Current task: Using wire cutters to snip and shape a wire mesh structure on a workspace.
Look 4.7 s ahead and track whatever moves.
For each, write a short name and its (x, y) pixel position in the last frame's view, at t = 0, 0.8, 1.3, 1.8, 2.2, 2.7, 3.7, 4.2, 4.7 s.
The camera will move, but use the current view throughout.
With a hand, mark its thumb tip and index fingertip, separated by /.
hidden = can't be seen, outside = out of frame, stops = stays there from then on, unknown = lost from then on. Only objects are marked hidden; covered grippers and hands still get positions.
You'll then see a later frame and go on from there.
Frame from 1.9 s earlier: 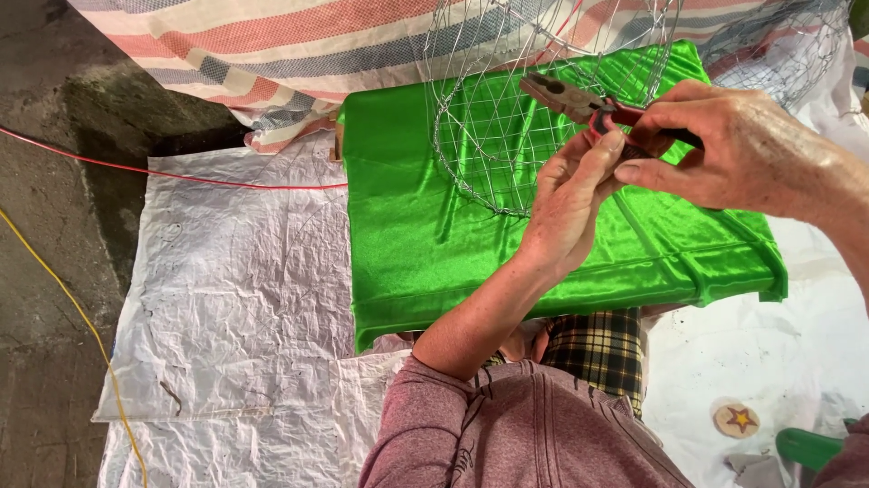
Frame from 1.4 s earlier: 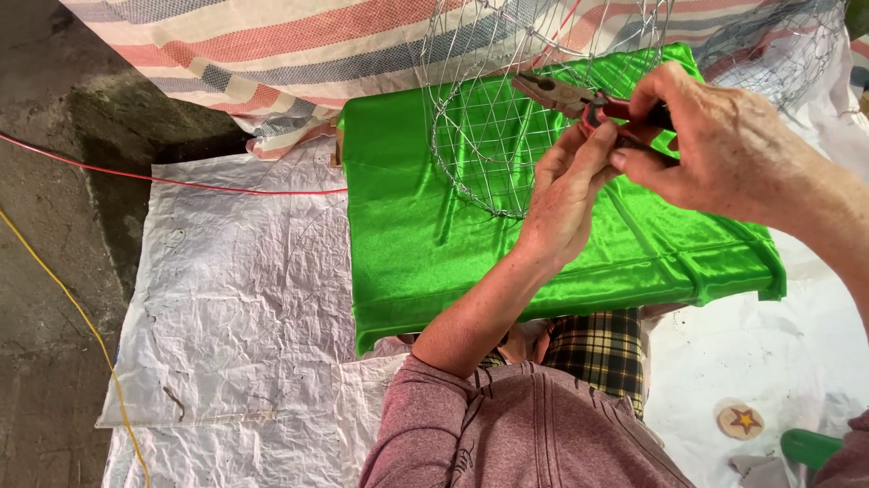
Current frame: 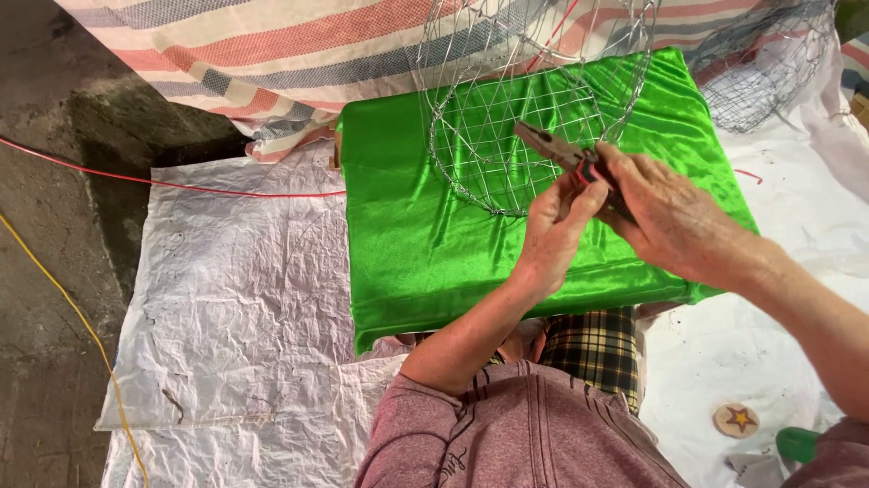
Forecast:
red and black handled pliers: (581, 165) (634, 235) (663, 199) (663, 168) (624, 142) (621, 117) (611, 118) (706, 119) (640, 138)
silver wire mesh basket: (532, 88) (532, 88) (542, 72) (532, 76) stops
left hand: (599, 196)/(604, 184) outside (490, 58)/(481, 19) (494, 43)/(484, 17) (491, 44)/(481, 15) (494, 46)/(484, 19) (491, 43)/(481, 11) (489, 45)/(482, 15) (489, 46)/(483, 20)
right hand: (607, 212)/(605, 149) (635, 276)/(610, 233) (648, 238)/(660, 207) (676, 215)/(651, 163) (645, 174)/(622, 157) (624, 143)/(604, 120) (607, 156)/(593, 128) (672, 163)/(689, 145) (621, 172)/(633, 155)

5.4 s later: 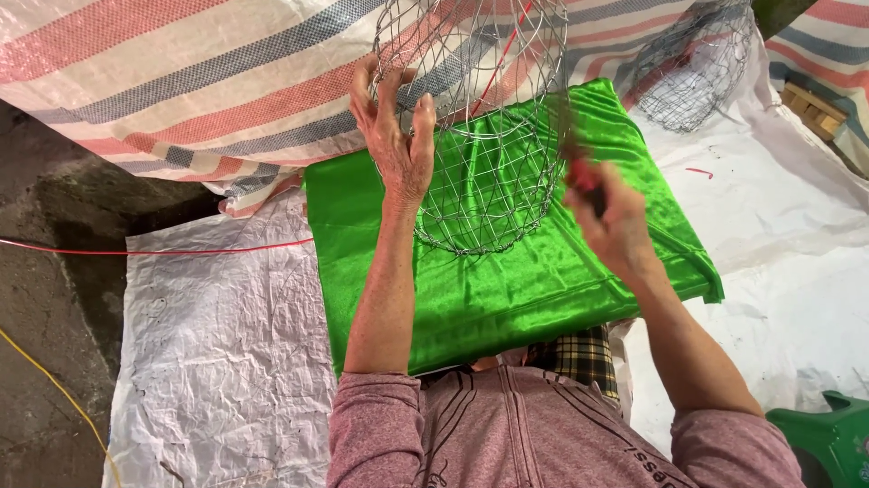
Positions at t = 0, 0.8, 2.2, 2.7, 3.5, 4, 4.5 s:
red and black handled pliers: (578, 165) (570, 174) (619, 137) (583, 139) (598, 153) (503, 222) (542, 219)
right hand: (566, 197)/(575, 180) (561, 205)/(571, 191) (606, 177)/(618, 167) (581, 175)/(599, 175) (587, 199)/(589, 176) (507, 262)/(513, 257) (550, 257)/(542, 260)

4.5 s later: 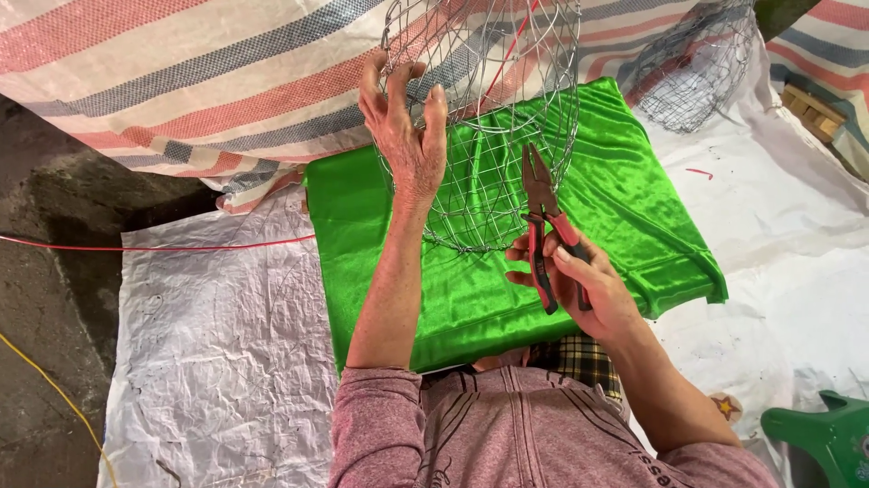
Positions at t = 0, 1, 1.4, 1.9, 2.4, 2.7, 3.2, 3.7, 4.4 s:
red and black handled pliers: (549, 218) (565, 193) (556, 187) (555, 188) (548, 188) (558, 196) (536, 203) (529, 192) (535, 184)
left hand: (436, 89)/(423, 69) (451, 88)/(432, 46) stops
right hand: (556, 256)/(548, 258) (569, 229)/(557, 209) (562, 226)/(555, 210) (559, 231)/(557, 215) (553, 229)/(550, 219) (562, 233)/(554, 221) (548, 237)/(537, 232) (536, 226)/(528, 220) (529, 223)/(537, 213)

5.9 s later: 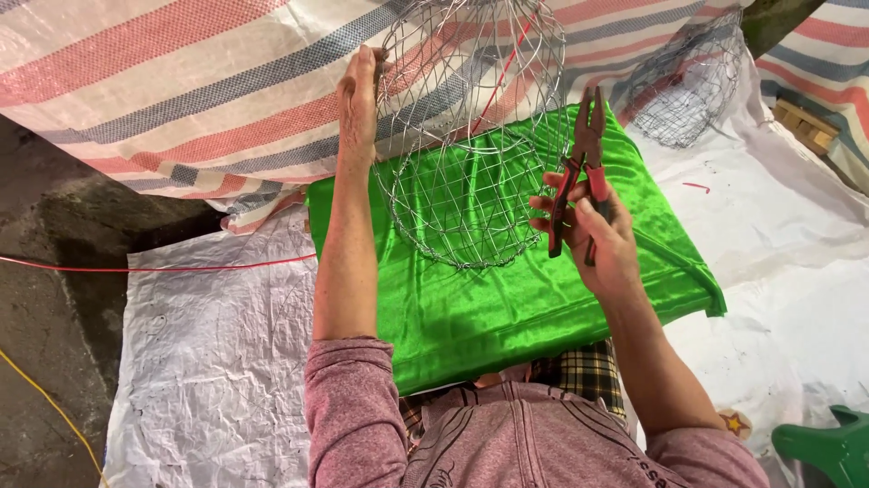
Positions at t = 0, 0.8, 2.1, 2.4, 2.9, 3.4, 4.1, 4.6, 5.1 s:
red and black handled pliers: (584, 165) (567, 154) (589, 57) (592, 59) (657, 94) (600, 154) (582, 99) (578, 91) (576, 93)
silver wire mesh basket: (470, 129) (470, 133) (478, 135) stops
left hand: (363, 58)/(388, 57) (377, 40)/(392, 52) (413, 144)/(415, 153) (432, 144)/(428, 149) (442, 142)/(436, 145) (450, 143)/(442, 148) (453, 141)/(445, 144) stops
right hand: (579, 203)/(573, 194) (556, 191)/(555, 163) (580, 86)/(583, 72) (584, 90)/(585, 70) (657, 121)/(649, 97) (617, 196)/(603, 173) (610, 136)/(631, 127) (610, 124)/(631, 118) (612, 129)/(635, 119)

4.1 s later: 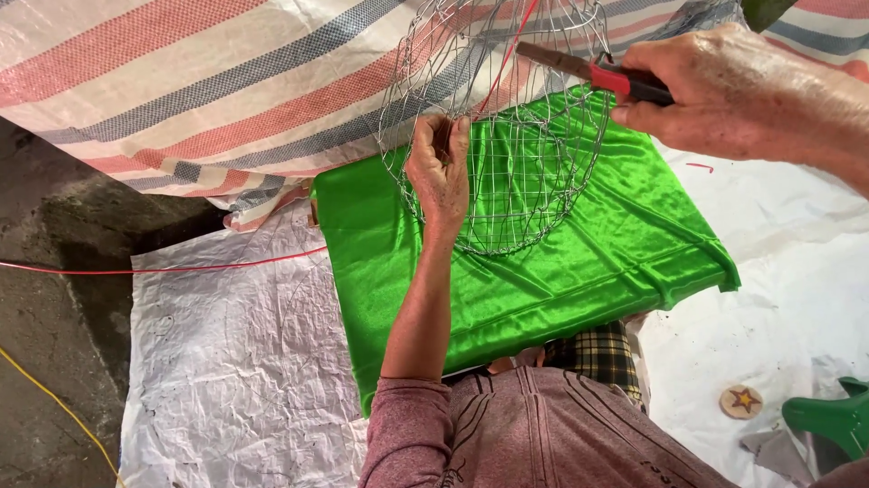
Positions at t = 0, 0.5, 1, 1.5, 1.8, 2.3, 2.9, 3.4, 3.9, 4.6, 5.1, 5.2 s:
red and black handled pliers: (599, 75) (594, 66) (592, 69) (593, 78) (594, 80) (592, 83) (593, 86) (598, 88) (577, 126) (618, 153) (623, 151) (615, 154)
left hand: (465, 123)/(457, 126) (464, 122)/(456, 125) (466, 122)/(458, 123) (466, 119)/(458, 124) (465, 119)/(458, 122) (466, 118)/(459, 123) (466, 117)/(457, 123) (466, 117)/(459, 123) (468, 118)/(462, 121) (607, 186)/(602, 172) (609, 183)/(614, 173) (606, 186)/(605, 185)
right hand: (628, 112)/(649, 101) (628, 99)/(649, 92) (631, 104)/(654, 93) (626, 109)/(648, 104) (623, 116)/(641, 118) (619, 124)/(643, 116) (623, 123)/(644, 106) (621, 126)/(647, 120) (616, 157)/(628, 152) (647, 216)/(635, 165) (655, 194)/(645, 205) (652, 194)/(637, 199)

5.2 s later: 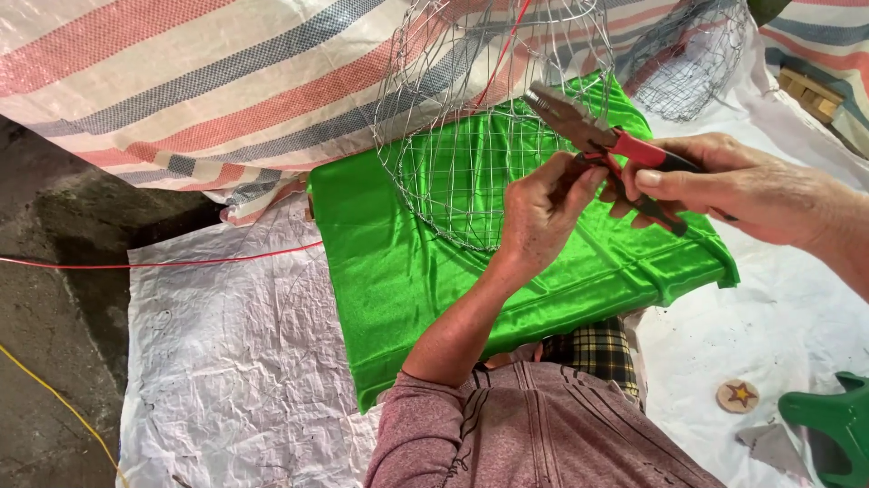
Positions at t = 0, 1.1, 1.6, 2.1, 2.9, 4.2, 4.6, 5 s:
red and black handled pliers: (608, 146) (594, 96) (594, 96) (594, 93) (599, 102) (598, 121) (598, 120) (612, 105)
left hand: (600, 177)/(599, 177) (527, 148)/(522, 123) (525, 149)/(523, 125) (526, 147)/(523, 124) (525, 146)/(520, 123) (525, 145)/(519, 122) (524, 146)/(520, 123) (519, 152)/(510, 125)
right hand: (645, 185)/(631, 191) (644, 124)/(640, 74) (649, 126)/(645, 112) (659, 123)/(643, 97) (656, 125)/(654, 111) (664, 137)/(659, 129) (662, 135)/(654, 120) (646, 143)/(651, 125)

